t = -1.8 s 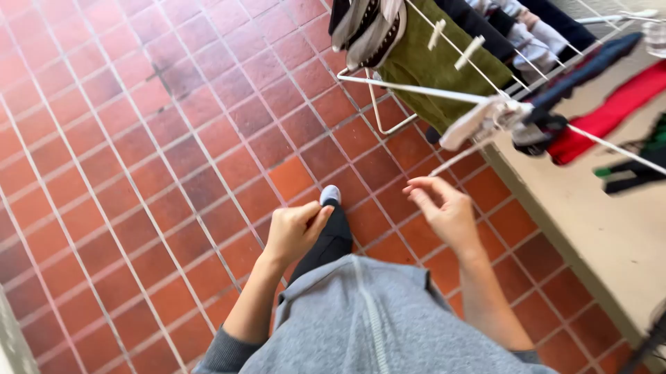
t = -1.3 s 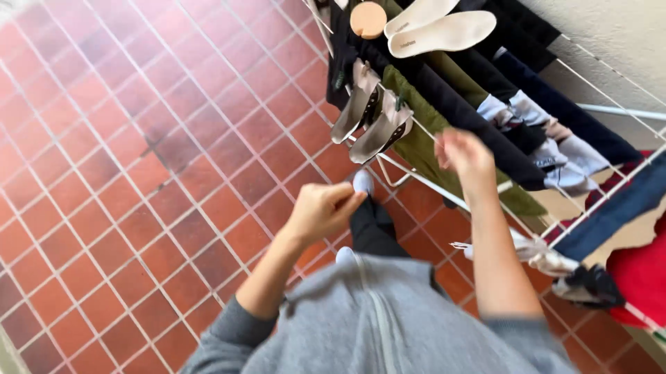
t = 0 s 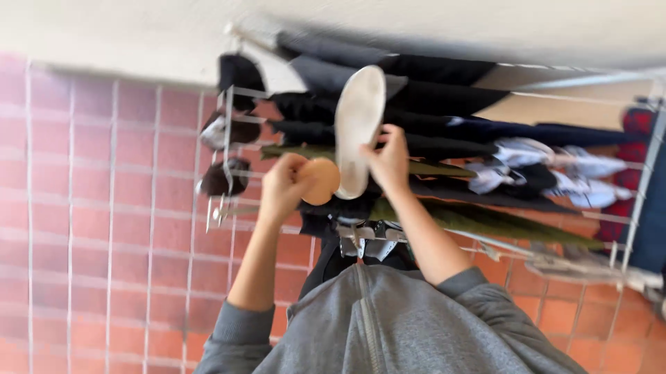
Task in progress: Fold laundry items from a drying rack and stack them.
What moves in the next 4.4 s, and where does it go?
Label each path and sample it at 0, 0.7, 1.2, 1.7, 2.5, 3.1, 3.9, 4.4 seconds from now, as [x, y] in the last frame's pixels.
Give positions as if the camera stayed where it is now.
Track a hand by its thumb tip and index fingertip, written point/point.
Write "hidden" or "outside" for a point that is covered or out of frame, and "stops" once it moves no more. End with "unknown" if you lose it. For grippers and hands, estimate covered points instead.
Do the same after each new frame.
round tan pad: [317, 180] [379, 150] [356, 143] stops
left hand: [315, 179]/[308, 165] [368, 150]/[360, 130] [442, 172]/[444, 162] [484, 183]/[493, 168] [665, 357]/outside [644, 337]/outside outside outside
right hand: [363, 145]/[383, 128] [557, 198]/[567, 188] outside outside outside outside outside outside

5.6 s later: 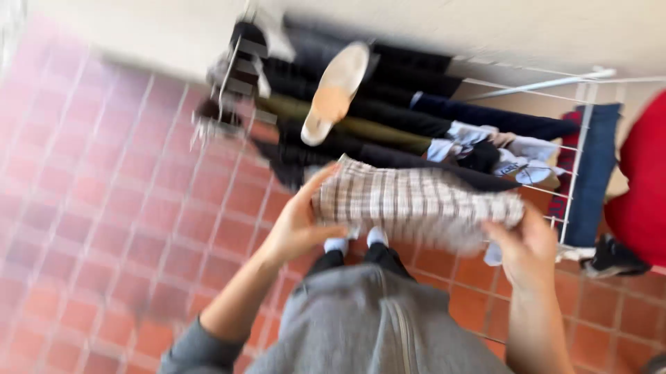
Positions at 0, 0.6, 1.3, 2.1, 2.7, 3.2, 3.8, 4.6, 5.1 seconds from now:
checkered dish towel: [416, 203] [382, 150] [299, 84] stops
brown sock with white heel: [233, 75] [233, 75] [233, 75] [174, 46] [307, 165] [334, 124] [333, 112] [306, 102] [306, 102]
brown sock with white heel: [216, 114] [216, 114] [216, 114] [216, 114] [216, 114] [216, 114] [216, 114] [215, 117] [359, 104]
left hand: [344, 226]/[331, 159] [319, 184]/[315, 175] [271, 108]/[264, 97] [178, 60]/[173, 51] [294, 158]/[285, 106] [282, 150]/[277, 151] [260, 142]/[249, 135] [200, 128]/[204, 117] [302, 157]/[305, 151]
right hand: [485, 219]/[498, 193] [439, 104]/[449, 90] [366, 128]/[368, 117] [337, 140]/[335, 129] [315, 164]/[313, 143] [389, 75]/[385, 59] [336, 81]/[348, 57] [267, 125]/[252, 116] [424, 58]/[427, 46]

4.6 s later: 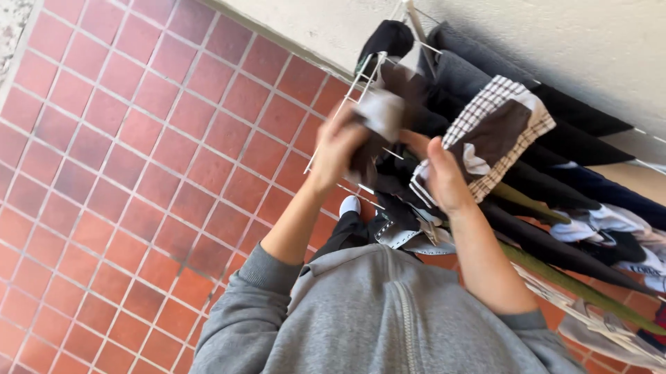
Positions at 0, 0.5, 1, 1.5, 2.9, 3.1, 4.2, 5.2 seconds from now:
brown sock with white heel: [380, 119] [559, 137] [483, 139] [500, 168] [500, 168] [500, 168] hidden hidden
black sock with green lettering: [385, 44] [385, 44] [385, 44] [375, 29] [525, 113] [527, 120] [527, 120] hidden
black sock with green lettering: [456, 148] [456, 148] [456, 148] [456, 148] [456, 148] [472, 155] [610, 157] [528, 125]
left hand: [357, 127]/[360, 116] [451, 176]/[450, 169] [405, 126]/[401, 111] [361, 39]/[360, 34] [459, 158]/[450, 133] [415, 167]/[401, 166] [469, 174]/[477, 158] [451, 176]/[437, 156]
right hand: [438, 139]/[412, 124] [661, 103]/[658, 88] [457, 132]/[501, 101] [477, 133]/[503, 106] [492, 123]/[518, 101] [525, 158]/[530, 147] [523, 154]/[500, 142] [486, 137]/[512, 115]

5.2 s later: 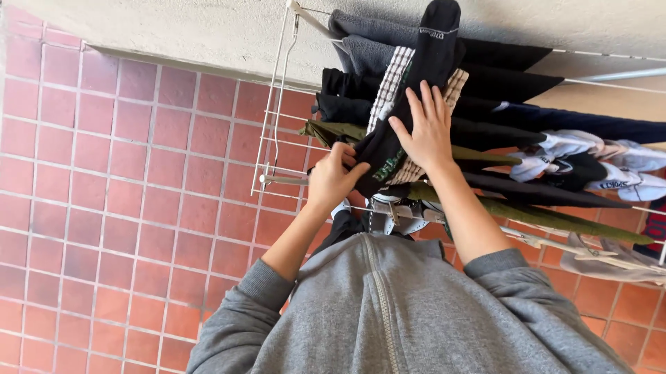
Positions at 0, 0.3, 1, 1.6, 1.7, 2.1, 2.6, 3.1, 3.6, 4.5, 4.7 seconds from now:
black sock with green lettering: [411, 104] [411, 98] [383, 103] stops
black and grey ankle sock: hidden hidden outside outside outside [622, 183] [402, 123] [390, 116] [341, 128] stops
left hand: [369, 170]/[352, 154] [383, 179]/[380, 142] [463, 172]/[474, 154] outside outside [576, 213]/[583, 181] [372, 160]/[359, 149] [383, 167]/[372, 137] [456, 179]/[467, 161] outside outside
right hand: [392, 121]/[410, 90] [406, 136]/[420, 109] outside outside outside [599, 199]/[660, 154] [434, 85]/[447, 56] [385, 134]/[391, 101] [653, 235]/outside outside outside

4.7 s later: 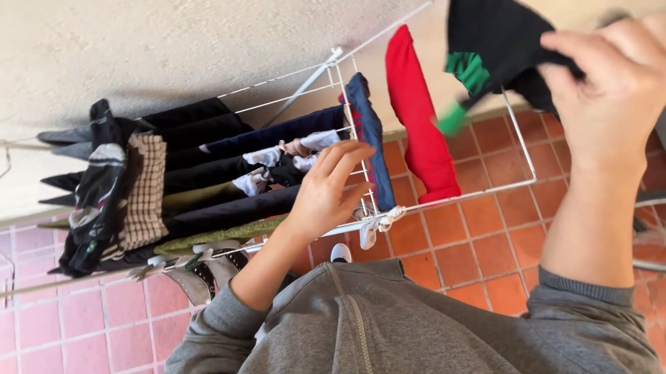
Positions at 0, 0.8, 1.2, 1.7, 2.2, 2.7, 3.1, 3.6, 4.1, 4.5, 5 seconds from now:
black boxers with green waistband: [505, 57] [187, 153] [86, 159] [57, 211] [138, 175] [151, 178] [105, 193] stops
red boxers with black waistband: [419, 116] [419, 116] [419, 116] [419, 116] [419, 116] [419, 116] [419, 116] [419, 116] [429, 100] [353, 130] [165, 235]
left hand: [365, 185]/[370, 154] [95, 223]/[65, 204] [31, 215]/[17, 211] outside [108, 210]/[79, 199] [206, 213]/[165, 183] [189, 204]/[165, 180] [303, 175]/[306, 155] [408, 183]/[409, 127] [339, 101]/[329, 79] [182, 194]/[104, 134]
right hand: [552, 84]/[550, 55] [222, 74]/[217, 46] [83, 111]/[107, 109] [24, 163]/[13, 142] [172, 120]/[185, 106] [234, 164]/[228, 128] [322, 155]/[317, 143] [469, 186]/[477, 181] [462, 130]/[472, 120] [368, 123]/[386, 85] [191, 118]/[167, 115]

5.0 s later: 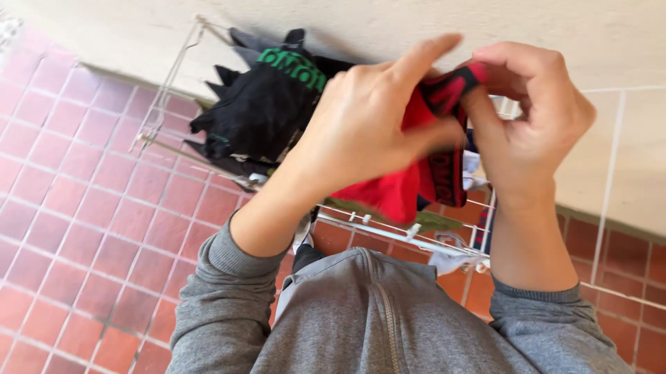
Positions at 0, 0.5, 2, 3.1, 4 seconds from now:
red boxers with black waistband: [416, 156] [289, 139] [321, 115] [239, 101] [239, 101]
blue boxers with red waistband: [521, 160] [521, 160] [521, 160] [521, 160] [535, 164]
left hand: [456, 132]/[455, 49] [126, 100]/[130, 97] [272, 130]/[253, 99] [401, 152]/[408, 139] [501, 178]/[511, 129]
right hand: [472, 77]/[483, 63] [360, 126]/[359, 109] [304, 103]/[304, 71] [502, 237]/[510, 222] [595, 129]/[581, 124]

